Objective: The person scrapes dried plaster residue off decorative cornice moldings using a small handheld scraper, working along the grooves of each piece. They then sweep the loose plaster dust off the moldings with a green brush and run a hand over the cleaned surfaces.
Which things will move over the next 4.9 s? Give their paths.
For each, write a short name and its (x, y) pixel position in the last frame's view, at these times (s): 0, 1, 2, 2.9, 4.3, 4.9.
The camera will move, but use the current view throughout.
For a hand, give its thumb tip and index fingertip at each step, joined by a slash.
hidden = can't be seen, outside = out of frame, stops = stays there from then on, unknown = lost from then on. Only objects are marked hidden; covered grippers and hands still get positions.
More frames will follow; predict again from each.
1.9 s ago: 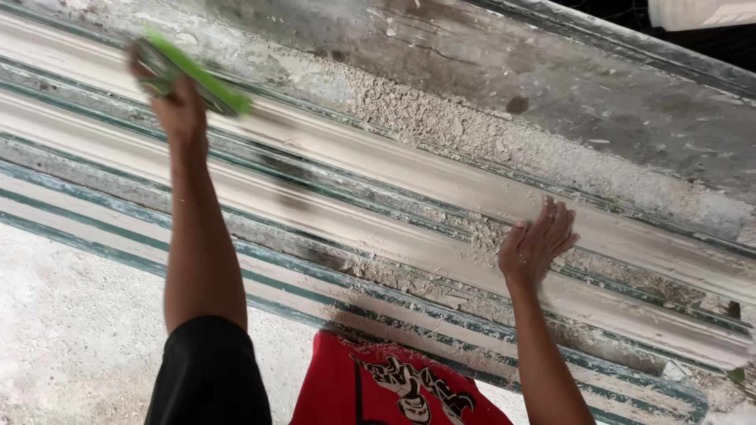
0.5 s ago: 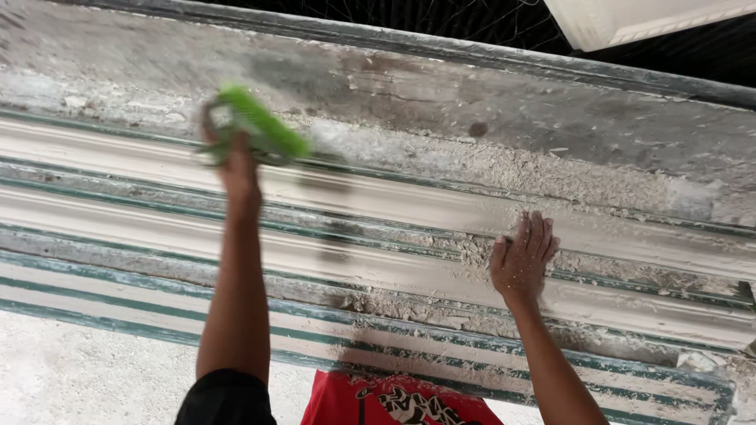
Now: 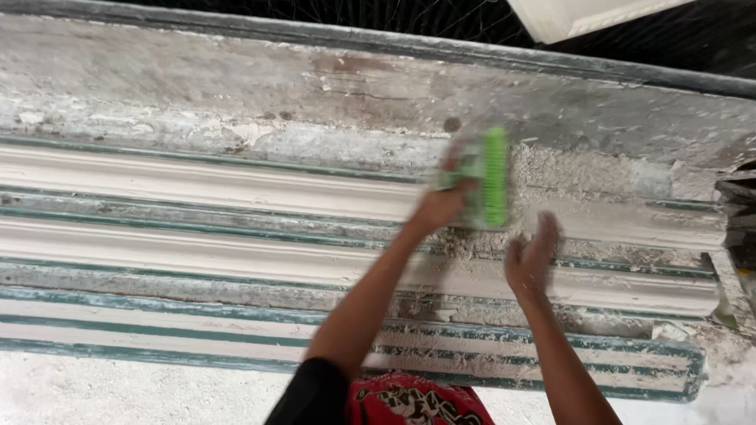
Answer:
green hand brush: (484, 177) (239, 224) (423, 287) (325, 310) (605, 343) (558, 327)
left hand: (465, 179)/(452, 135) (242, 227)/(223, 199) (422, 298)/(402, 267) (311, 339)/(293, 306) (599, 340)/(590, 303) (588, 354)/(566, 310)
right hand: (520, 239)/(544, 217) (588, 272)/(589, 265) (498, 302)/(511, 278) (524, 377)/(525, 366) (630, 362)/(591, 343) (631, 351)/(616, 349)

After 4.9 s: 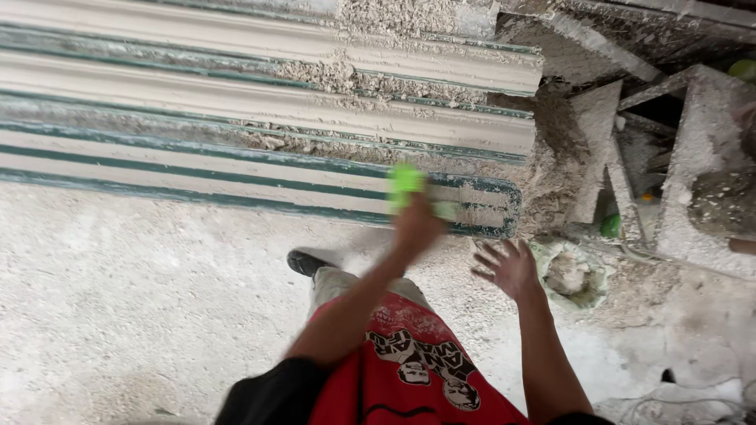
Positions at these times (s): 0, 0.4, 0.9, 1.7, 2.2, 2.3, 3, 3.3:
green hand brush: (413, 195) (468, 214) (253, 157) (295, 177) (132, 122) (95, 131) (132, 124) (434, 168)
left hand: (442, 222)/(420, 176) (454, 204)/(450, 177) (249, 137)/(218, 126) (301, 177)/(286, 153) (117, 135)/(82, 114) (83, 132)/(52, 126) (156, 135)/(115, 117) (446, 205)/(423, 161)
right hand: (502, 238)/(495, 244) (543, 224)/(541, 223) (534, 185)/(542, 174) (448, 188)/(464, 171) (455, 183)/(462, 199) (450, 173)/(452, 173) (464, 186)/(461, 196) (472, 186)/(483, 184)

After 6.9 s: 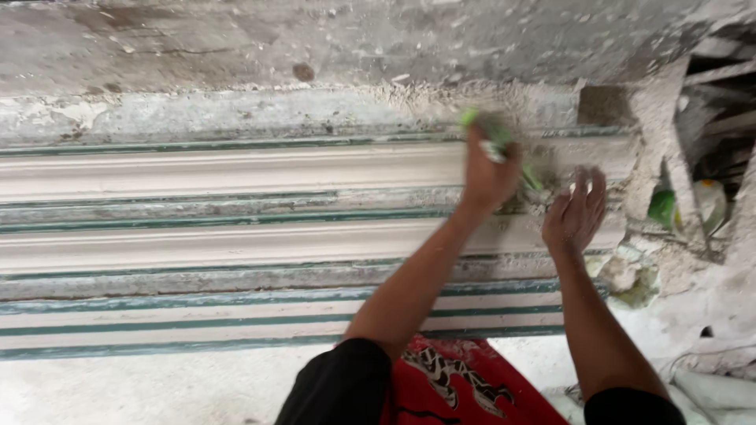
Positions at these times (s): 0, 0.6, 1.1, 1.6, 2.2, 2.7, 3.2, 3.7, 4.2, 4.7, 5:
green hand brush: (499, 145) (467, 153) (327, 113) (324, 110) (421, 102) (604, 152) (555, 155) (389, 165) (591, 200) (457, 213) (534, 208)
left hand: (487, 148)/(470, 121) (446, 148)/(424, 142) (311, 104)/(280, 82) (323, 119)/(290, 101) (409, 106)/(384, 83) (575, 137)/(569, 108) (537, 153)/(513, 117) (383, 178)/(351, 152) (563, 206)/(566, 173) (453, 205)/(438, 198) (506, 215)/(494, 180)
right hand: (566, 188)/(580, 168) (564, 191)/(577, 171) (562, 194)/(576, 174) (555, 195)/(569, 175) (536, 188)/(555, 166) (618, 171)/(651, 154) (641, 152)/(622, 146) (633, 174)/(618, 188) (647, 155)/(627, 160) (630, 193)/(604, 192) (644, 183)/(651, 165)

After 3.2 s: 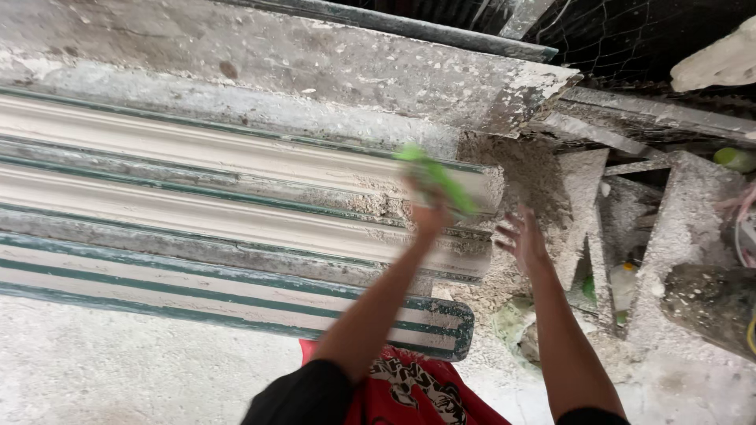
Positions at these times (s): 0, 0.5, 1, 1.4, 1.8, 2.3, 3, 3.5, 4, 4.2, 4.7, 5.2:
green hand brush: (432, 181) (287, 160) (472, 234) (351, 222) (413, 226) (473, 270) (430, 323) (160, 286) (489, 316) (320, 260) (400, 266) (392, 236)
left hand: (414, 174)/(403, 144) (278, 169)/(255, 141) (451, 236)/(452, 205) (347, 213)/(337, 205) (388, 228)/(383, 195) (465, 284)/(457, 244) (424, 315)/(419, 282) (184, 281)/(174, 254) (480, 322)/(478, 284) (333, 269)/(313, 243) (415, 283)/(390, 261) (402, 252)/(371, 231)
right hand: (534, 209)/(527, 206) (532, 230)/(524, 244) (544, 215)/(534, 221) (525, 245)/(511, 245) (537, 239)/(549, 226) (518, 264)/(489, 264) (512, 309)/(498, 306) (510, 331)/(497, 327) (530, 296)/(511, 288) (543, 293)/(535, 287) (536, 250)/(523, 243) (545, 246)/(540, 240)

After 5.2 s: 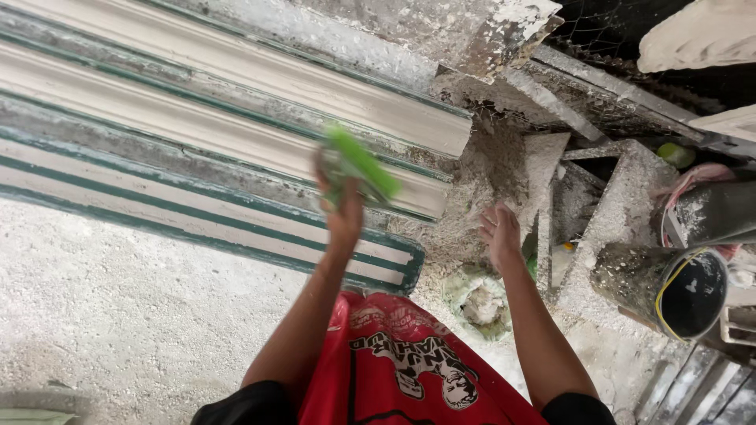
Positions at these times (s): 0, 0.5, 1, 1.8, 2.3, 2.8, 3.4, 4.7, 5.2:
green hand brush: (354, 168) (400, 161) (481, 178) (468, 184) (311, 271) (285, 316) (73, 402) outside outside
left hand: (363, 184)/(333, 161) (382, 161)/(373, 137) (474, 166)/(462, 131) (463, 162)/(456, 128) (293, 275)/(289, 253) (255, 330)/(256, 305) (49, 417)/(47, 397) outside outside
right hand: (501, 205)/(497, 202) (512, 211)/(511, 214) (499, 172)/(484, 178) (498, 153)/(490, 154) (348, 214)/(315, 235) (281, 263)/(258, 287) (107, 333)/(100, 350) outside outside

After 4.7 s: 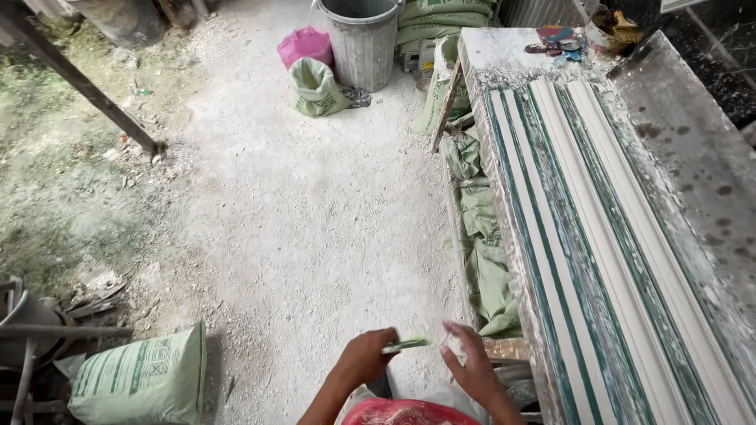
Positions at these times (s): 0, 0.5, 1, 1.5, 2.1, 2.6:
green hand brush: (409, 345) (438, 273) (463, 191) (521, 163) outside outside
left hand: (396, 353)/(395, 346) (427, 254)/(417, 253) (451, 168)/(444, 172) (522, 128)/(518, 133) outside outside
right hand: (444, 347)/(451, 322) (452, 276)/(450, 272) (482, 208)/(482, 201) (530, 188)/(533, 200) outside outside

